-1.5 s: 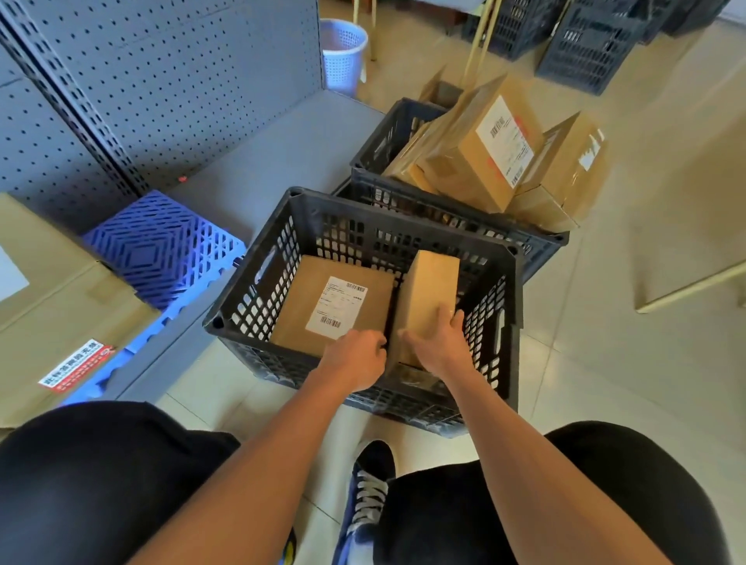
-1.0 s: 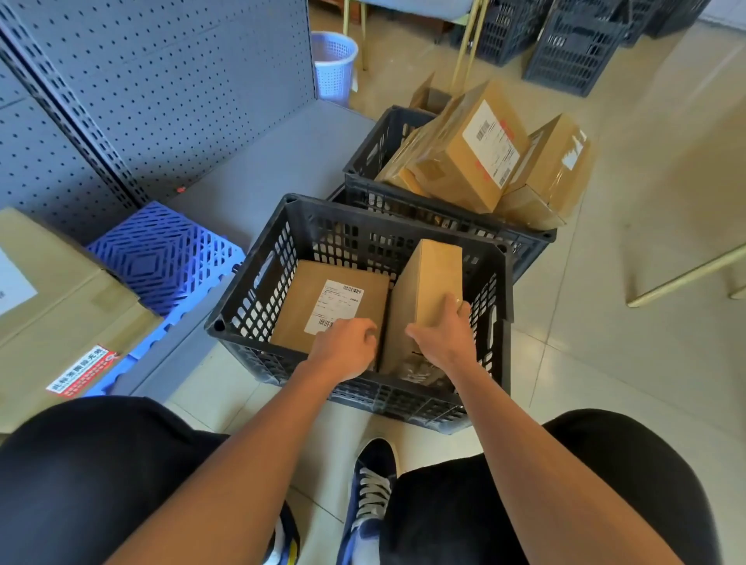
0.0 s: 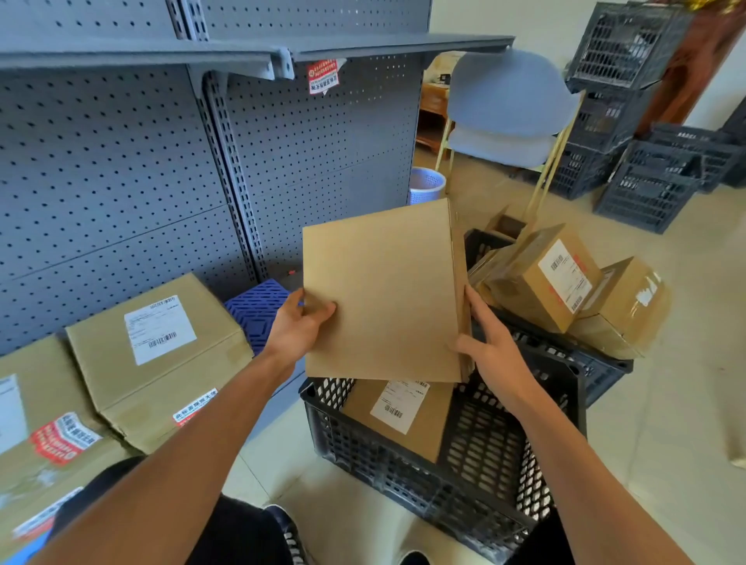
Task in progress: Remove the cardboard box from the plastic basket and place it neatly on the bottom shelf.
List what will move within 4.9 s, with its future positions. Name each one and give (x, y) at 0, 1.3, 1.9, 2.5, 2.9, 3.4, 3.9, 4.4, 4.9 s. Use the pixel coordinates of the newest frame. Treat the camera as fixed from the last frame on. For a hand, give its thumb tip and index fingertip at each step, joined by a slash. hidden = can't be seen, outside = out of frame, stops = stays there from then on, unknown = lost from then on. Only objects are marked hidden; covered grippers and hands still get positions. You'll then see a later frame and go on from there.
cardboard box with torn red seal: (385, 294) (421, 314) (426, 315) (427, 310) (420, 301) (401, 318) (373, 323) (357, 292) (325, 293)
left hand: (333, 301)/(313, 292) (322, 272)/(344, 290) (339, 284)/(359, 305) (376, 310)/(363, 288) (413, 323)/(381, 286) (321, 300)/(295, 290) (331, 311)/(315, 310) (347, 304)/(277, 298) (234, 302)/(195, 298)
right hand: (444, 334)/(462, 282) (492, 308)/(492, 304) (496, 325)/(500, 294) (456, 308)/(518, 299) (416, 313)/(482, 313) (460, 346)/(479, 305) (457, 331)/(472, 310) (363, 332)/(425, 307) (349, 338)/(398, 304)

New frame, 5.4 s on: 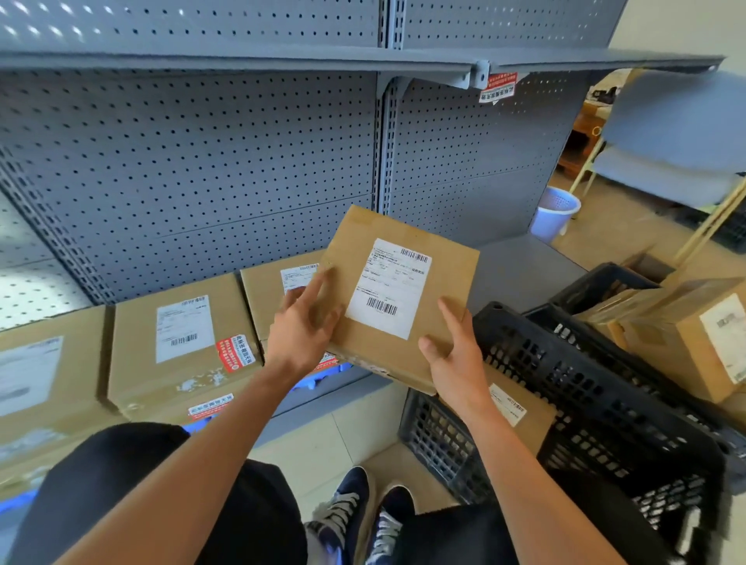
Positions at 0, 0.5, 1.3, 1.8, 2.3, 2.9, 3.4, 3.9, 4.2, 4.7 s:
cardboard box with torn red seal: (394, 296) (301, 300) (19, 352) outside outside outside outside outside stops
left hand: (339, 306)/(326, 268) (258, 330)/(239, 294) outside outside outside outside outside outside (14, 362)/(25, 347) (293, 349)/(297, 337)
right hand: (423, 340)/(439, 298) (327, 328)/(347, 285) (78, 412)/(94, 331) outside outside outside outside outside (110, 362)/(112, 332) (327, 352)/(333, 327)

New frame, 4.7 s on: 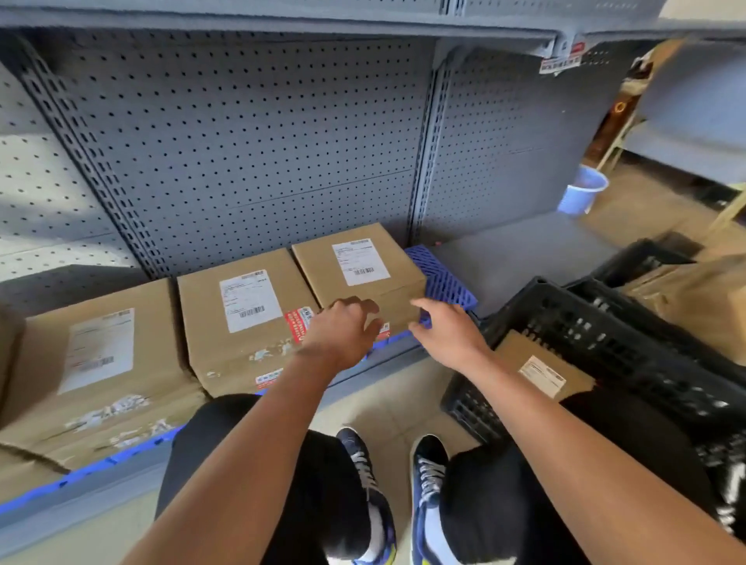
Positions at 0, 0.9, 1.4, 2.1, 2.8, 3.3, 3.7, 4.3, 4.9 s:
cardboard box with white label: (541, 370) (541, 370) (541, 370) (541, 370) (538, 405) (549, 409) (602, 401) (602, 324) (424, 283)
black plastic basket: (589, 373) (589, 373) (623, 409) (603, 427) stops
left hand: (381, 318)/(379, 308) (540, 397)/(537, 387) (550, 423)/(550, 406) (540, 422)/(529, 406) (511, 415)/(492, 384) (524, 416)/(508, 384) (554, 422)/(545, 379) (531, 364)/(534, 297) (381, 336)/(366, 269)
right hand: (413, 321)/(413, 298) (582, 426)/(575, 414) (585, 443)/(578, 432) (588, 451)/(590, 432) (557, 452)/(572, 417) (560, 452)/(587, 425) (603, 452)/(646, 418) (602, 388)/(657, 334) (447, 381)/(471, 284)

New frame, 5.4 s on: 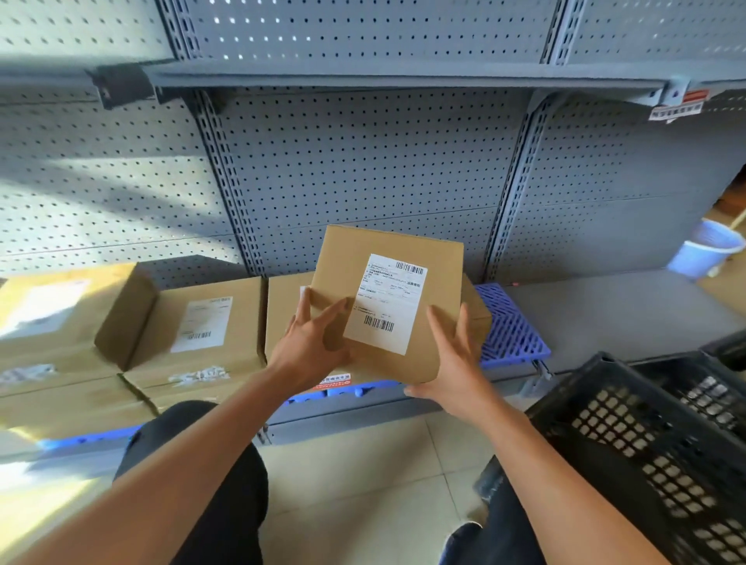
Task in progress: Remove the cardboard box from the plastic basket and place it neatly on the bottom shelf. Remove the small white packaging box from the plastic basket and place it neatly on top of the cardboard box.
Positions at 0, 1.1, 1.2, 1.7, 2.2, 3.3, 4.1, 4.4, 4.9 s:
cardboard box with white label: (386, 303) (190, 303) (186, 305) (176, 303) (167, 303) (171, 311) hidden hidden hidden
black plastic basket: (629, 454) (629, 454) (629, 454) (629, 454) (629, 454) (629, 454) (629, 454) (629, 454) (685, 533)
left hand: (351, 355)/(349, 298) (193, 366)/(180, 320) (189, 363)/(177, 324) (126, 343)/(123, 326) (106, 371)/(113, 330) (298, 319)/(299, 308) (556, 411)/(556, 402) (564, 454)/(565, 438) (588, 523)/(583, 518)
right hand: (405, 392)/(435, 303) (238, 359)/(252, 306) (234, 356)/(247, 308) (231, 338)/(239, 307) (220, 334)/(227, 307) (352, 330)/(352, 320) (629, 446)/(631, 434) (640, 493)/(644, 480) outside/(640, 563)

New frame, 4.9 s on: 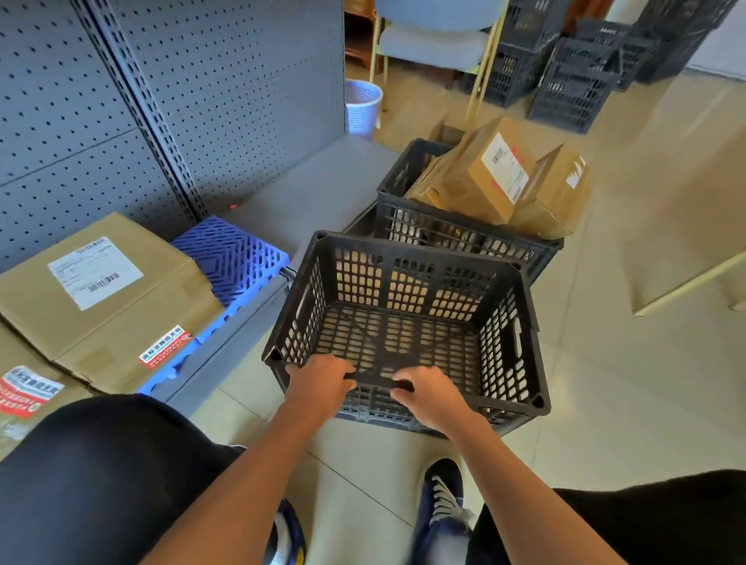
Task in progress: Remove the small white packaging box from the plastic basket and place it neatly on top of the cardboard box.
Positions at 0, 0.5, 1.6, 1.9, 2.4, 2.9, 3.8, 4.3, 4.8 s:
black plastic basket: (406, 332) (458, 336) (663, 390) (698, 400) outside (689, 381) stops
black plastic basket: (464, 221) (464, 221) (464, 221) (464, 221) (464, 221) (464, 221) (466, 225) (463, 229) (463, 239)
left hand: (352, 378)/(350, 376) (396, 377)/(390, 381) (492, 384)/(486, 354) (518, 401)/(510, 370) (567, 399)/(568, 371) (487, 296)/(485, 276) (416, 228)/(418, 199) (411, 234)/(416, 204) (402, 243)/(412, 214)
right hand: (393, 386)/(392, 374) (441, 390)/(435, 380) (544, 404)/(537, 399) (573, 417)/(561, 415) (624, 426)/(618, 421) (541, 317)/(539, 302) (493, 252)/(502, 223) (487, 263)/(497, 234) (501, 261)/(500, 238)

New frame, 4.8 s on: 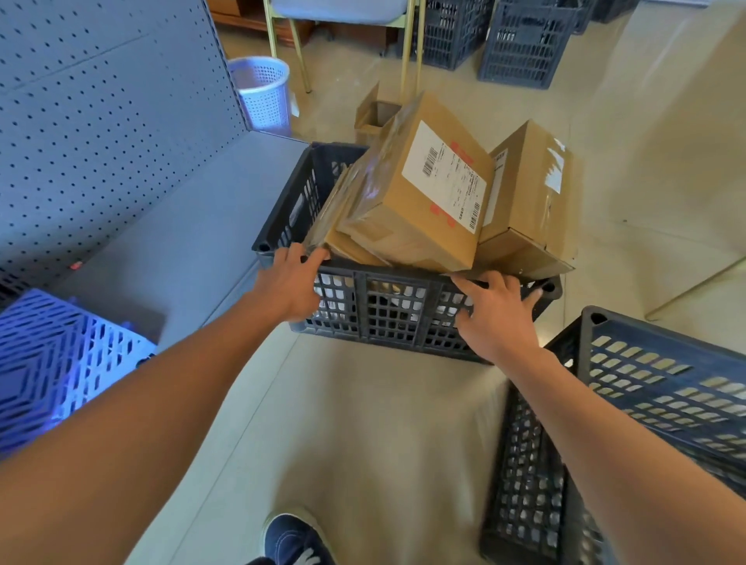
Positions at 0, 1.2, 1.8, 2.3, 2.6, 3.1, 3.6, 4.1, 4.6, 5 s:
black plastic basket: (402, 280) (351, 464) (323, 534) stops
small cardboard box with red marks: (425, 186) (425, 186) (376, 315) (345, 312) (272, 305) (49, 301) outside outside outside outside
left hand: (313, 297)/(322, 249) (241, 540)/(227, 448) (323, 472)/(281, 389) (216, 559)/(183, 459) outside outside unknown
right hand: (465, 307)/(458, 269) (430, 551)/(424, 475) (406, 505)/(436, 450) (344, 527)/(405, 439) outside/(327, 467) unknown

